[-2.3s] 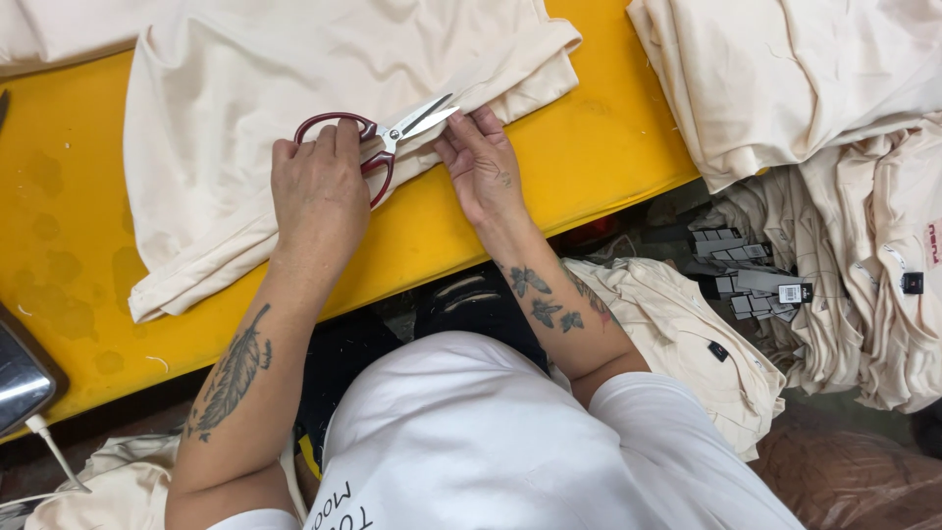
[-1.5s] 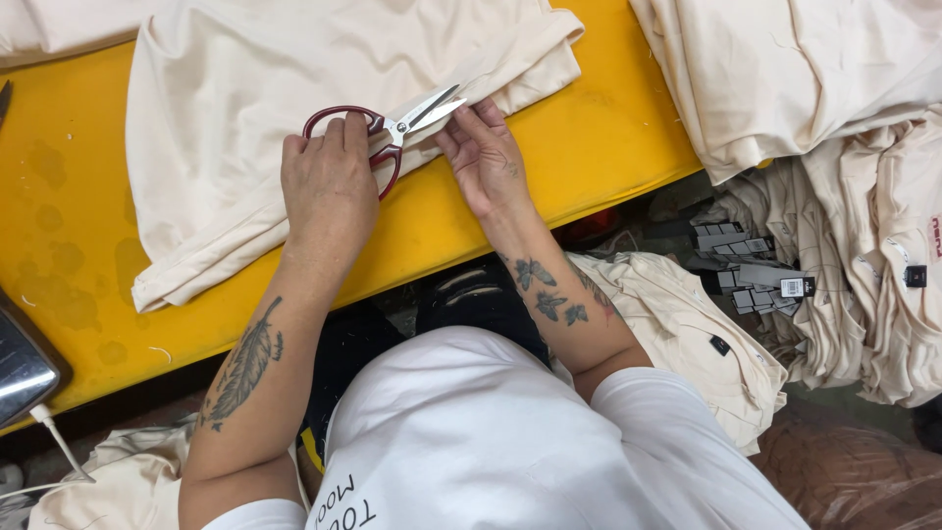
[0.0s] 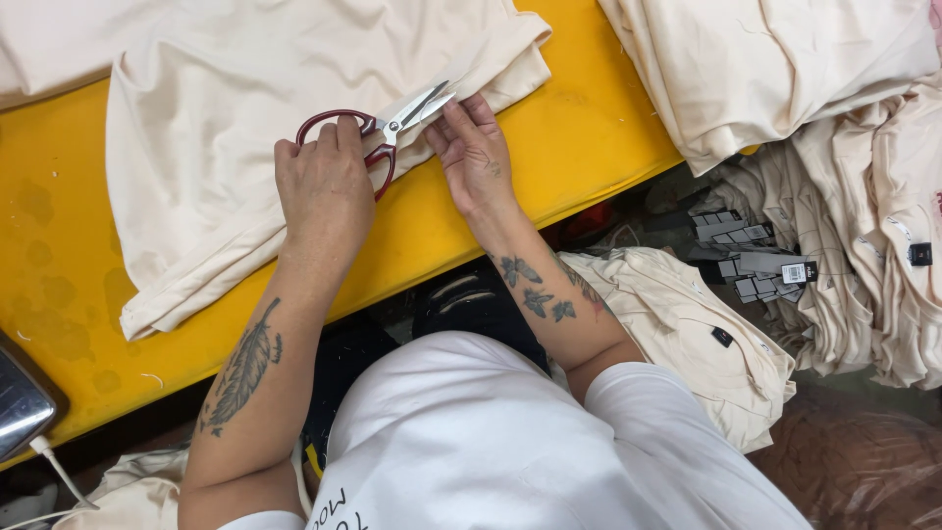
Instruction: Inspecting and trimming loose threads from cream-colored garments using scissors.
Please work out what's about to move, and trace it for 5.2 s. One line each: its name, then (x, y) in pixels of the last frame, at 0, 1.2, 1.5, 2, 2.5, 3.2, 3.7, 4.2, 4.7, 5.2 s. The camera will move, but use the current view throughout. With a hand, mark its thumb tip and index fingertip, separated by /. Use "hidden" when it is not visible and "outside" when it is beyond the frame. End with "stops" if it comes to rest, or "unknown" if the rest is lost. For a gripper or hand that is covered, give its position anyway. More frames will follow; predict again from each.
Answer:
red-handled scissors: (377, 137) (397, 124) (394, 127) (406, 114) (417, 109) (427, 103) (429, 103) (291, 80) (41, 221) (54, 245)
cream T-shirt: (294, 106) (303, 93) (306, 94) (304, 92) (310, 91) (310, 91) (310, 90) (329, 97) (333, 120) (333, 118)
left hand: (343, 164)/(352, 140) (360, 158)/(368, 120) (348, 166)/(365, 135) (366, 145)/(380, 120) (376, 143)/(390, 117) (394, 132)/(401, 112) (399, 129)/(403, 112) (288, 110)/(289, 83) (51, 233)/(10, 225) (105, 339)/(98, 311)
right hand: (445, 104)/(450, 86) (472, 85)/(477, 69) (479, 76)/(481, 62) (479, 77)/(484, 61) (492, 69)/(499, 52) (497, 71)/(504, 48) (498, 68)/(508, 48) (499, 70)/(505, 47) (518, 57)/(506, 42) (547, 22)/(534, 13)

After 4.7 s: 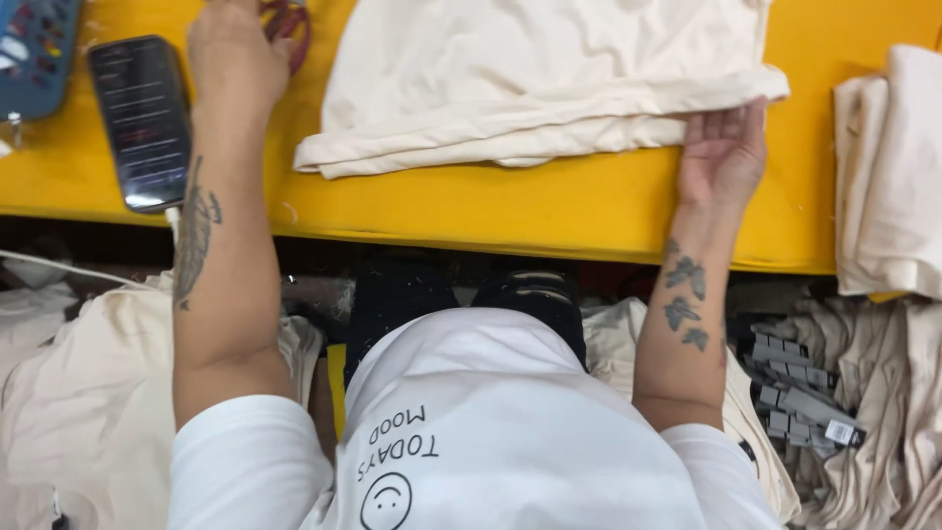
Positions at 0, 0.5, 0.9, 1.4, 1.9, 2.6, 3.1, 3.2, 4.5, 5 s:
red-handled scissors: (289, 24) (305, 48) stops
cream T-shirt: (548, 71) (543, 69) (536, 80) (568, 76) (568, 70) (547, 40) (536, 38) (551, 42) (557, 25) (571, 44)
left hand: (285, 38)/(261, 13) (301, 149)/(302, 122) (332, 187)/(337, 159) (445, 151)/(435, 137) (459, 158)/(446, 161) (420, 139)/(424, 130) (398, 147)/(397, 144) (394, 149)/(395, 141) (367, 79)/(370, 75) outside
right hand: (760, 98)/(748, 81) (809, 81)/(792, 68) (906, 68)/(892, 45) (567, 172)/(533, 175) (521, 148)/(487, 154) (480, 147)/(472, 147) (408, 144)/(419, 127) (415, 144)/(424, 132) (415, 137)/(435, 107) (409, 137)/(432, 106)

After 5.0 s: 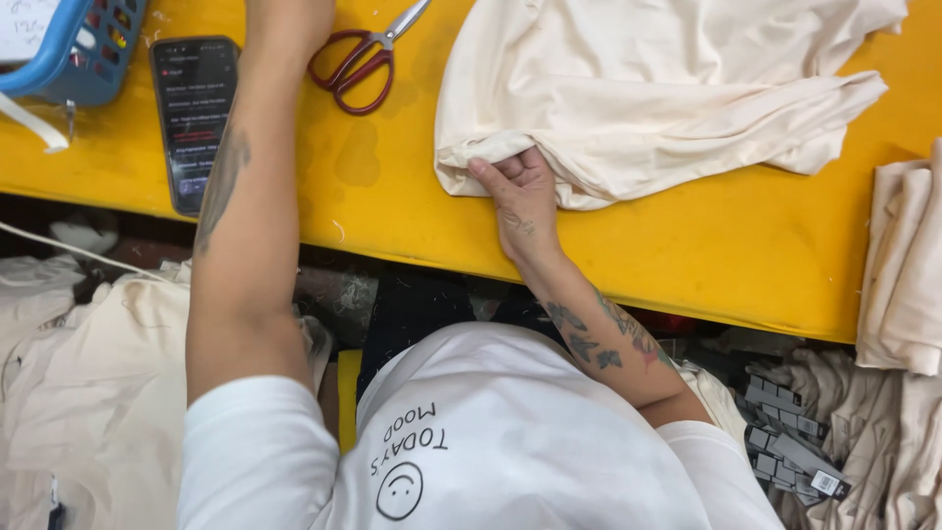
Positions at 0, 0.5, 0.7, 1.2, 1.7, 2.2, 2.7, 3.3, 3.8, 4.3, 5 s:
cream T-shirt: (648, 91) (648, 99) (651, 102) (649, 104) (655, 106) (649, 105) (649, 106) (650, 109) (647, 119) (641, 124) (636, 127)
pink thread snips with dark blades: hidden (460, 202) (464, 194) (471, 193) (480, 196) (471, 191) (480, 197) (444, 191) (461, 215) (444, 226) (428, 213)
left hand: outside (456, 210)/(455, 175) (458, 201)/(453, 171) (457, 199)/(461, 175) (464, 203)/(461, 173) (454, 202)/(463, 181) (463, 203)/(460, 174) (461, 203)/(449, 160) (465, 204)/(472, 189) (457, 201)/(456, 198) (444, 203)/(451, 197)
right hand: (467, 160)/(494, 131) (465, 164)/(492, 142) (464, 169)/(491, 148) (466, 174)/(486, 157) (473, 170)/(495, 152) (469, 176)/(488, 156) (471, 171)/(493, 152) (489, 166)/(504, 149) (484, 199)/(489, 183) (462, 196)/(484, 172) (458, 199)/(479, 172)

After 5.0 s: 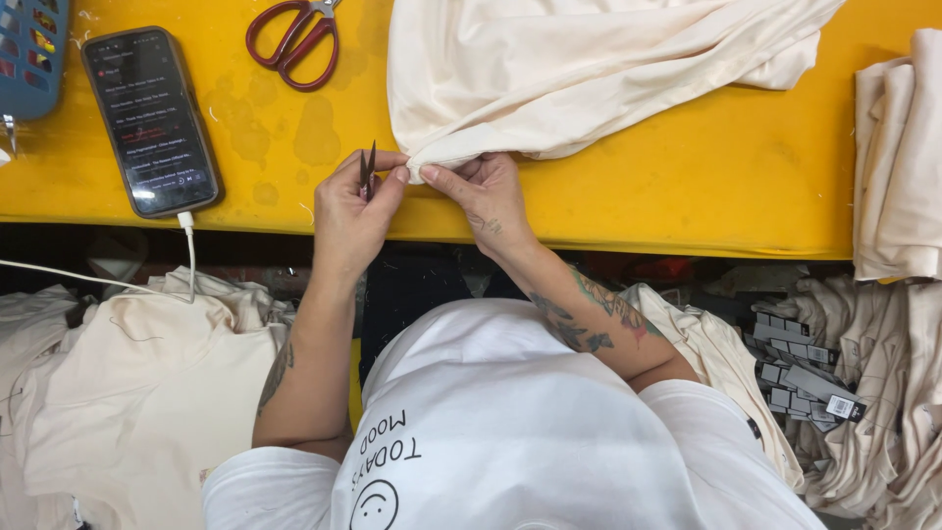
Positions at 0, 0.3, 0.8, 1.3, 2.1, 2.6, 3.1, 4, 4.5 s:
pink thread snips with dark blades: (367, 177) (368, 181) (360, 178) (361, 178) (401, 181) (398, 176) (397, 174) (310, 147) (371, 176)
left hand: (401, 173)/(407, 165) (403, 175)/(403, 166) (404, 170)/(404, 163) (403, 171)/(403, 162) (404, 191)/(411, 151) (396, 184)/(409, 148) (396, 182)/(404, 139) (348, 125)/(358, 132) (419, 161)/(407, 124)
right hand: (416, 169)/(436, 138) (416, 172)/(437, 138) (415, 172)/(431, 133) (419, 166)/(441, 128) (423, 176)/(465, 113) (419, 175)/(455, 107) (421, 173)/(456, 108) (434, 159)/(460, 103) (426, 160)/(466, 96)

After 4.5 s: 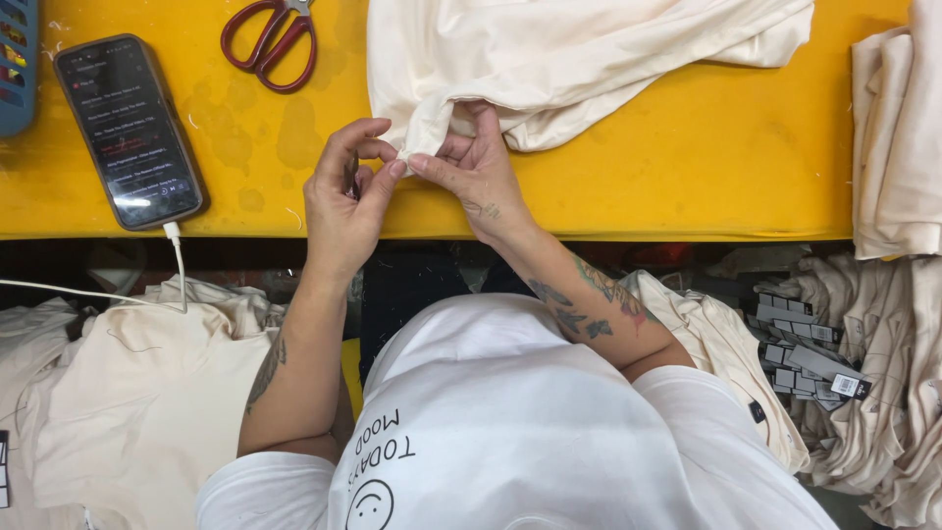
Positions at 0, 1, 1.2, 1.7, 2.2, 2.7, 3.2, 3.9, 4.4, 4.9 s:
pink thread snips with dark blades: (352, 180) (335, 179) (346, 194) (345, 197) (392, 194) (389, 194) (393, 190) (400, 193) stops
left hand: (401, 162)/(384, 125) (389, 167)/(374, 149) (391, 169)/(383, 153) (387, 163)/(380, 155) (400, 213)/(385, 169) (403, 205)/(384, 167) (397, 202)/(395, 173) (412, 208)/(393, 171) stops
right hand: (408, 160)/(447, 91) (405, 166)/(436, 118) (395, 170)/(442, 111) (403, 164)/(436, 116) (403, 163)/(437, 111) (405, 163)/(446, 106) (405, 165)/(444, 112) (411, 161)/(449, 116) (411, 162)/(443, 125) (411, 168)/(440, 134)

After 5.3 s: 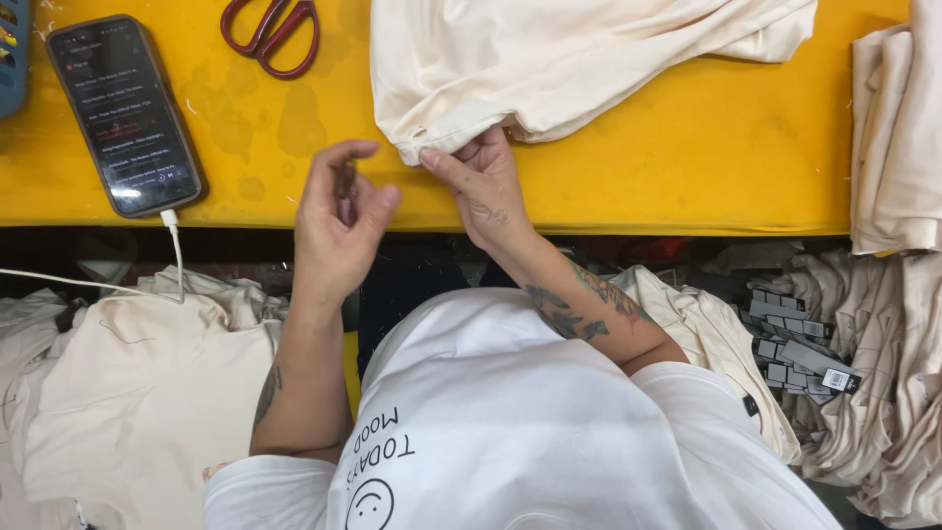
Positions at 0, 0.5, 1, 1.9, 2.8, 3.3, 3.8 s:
pink thread snips with dark blades: (344, 183) (360, 163) (358, 173) (370, 175) (367, 175) (364, 184) (407, 186)
left hand: (394, 187)/(376, 150) (400, 161)/(404, 155) (398, 164)/(396, 151) (402, 164)/(404, 158) (398, 174)/(402, 169) (394, 163)/(394, 150) (414, 203)/(399, 158)
right hand: (420, 153)/(448, 116) (417, 163)/(444, 116) (414, 160)/(449, 108) (417, 164)/(462, 107) (419, 167)/(451, 113) (417, 168)/(450, 110) (429, 161)/(469, 98)

